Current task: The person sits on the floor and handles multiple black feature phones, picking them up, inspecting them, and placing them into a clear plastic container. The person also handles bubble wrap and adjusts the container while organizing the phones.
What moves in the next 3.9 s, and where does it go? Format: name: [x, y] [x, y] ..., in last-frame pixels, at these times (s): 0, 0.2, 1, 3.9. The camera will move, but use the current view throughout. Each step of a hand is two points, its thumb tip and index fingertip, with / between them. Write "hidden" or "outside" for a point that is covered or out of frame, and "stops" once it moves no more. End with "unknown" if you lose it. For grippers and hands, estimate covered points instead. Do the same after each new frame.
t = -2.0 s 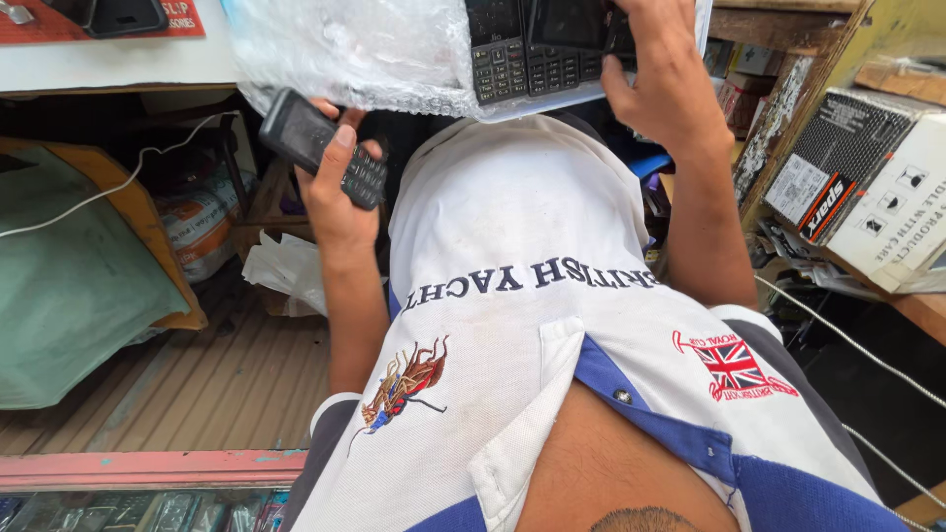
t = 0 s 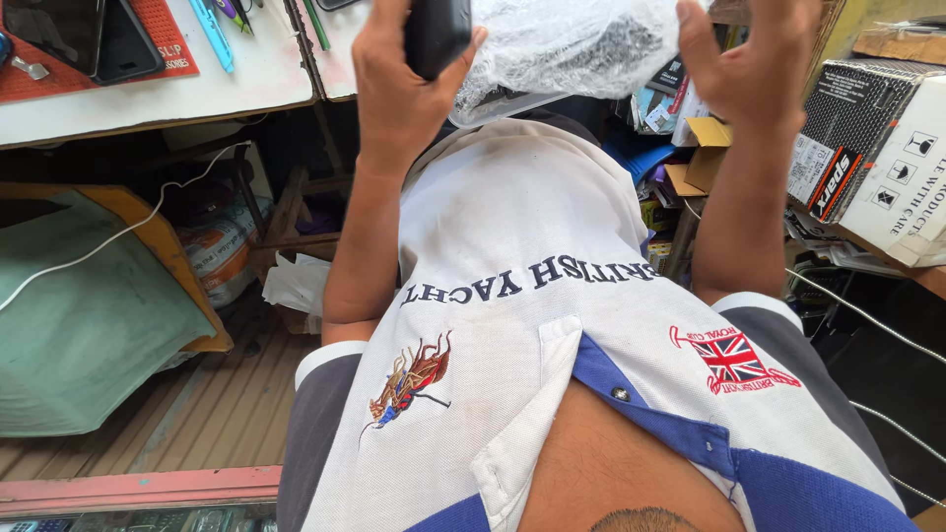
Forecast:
black feature phone: [438, 33] [480, 50] [500, 67] [478, 155]
clear plastic container: [562, 62] [547, 61] [552, 51] [546, 75]
bubble wrap sheet: [569, 44] [569, 55] [575, 44] [539, 66]
left hand: [479, 46]/outside [452, 63]/[477, 4] [489, 78]/[486, 22] [513, 123]/[478, 120]

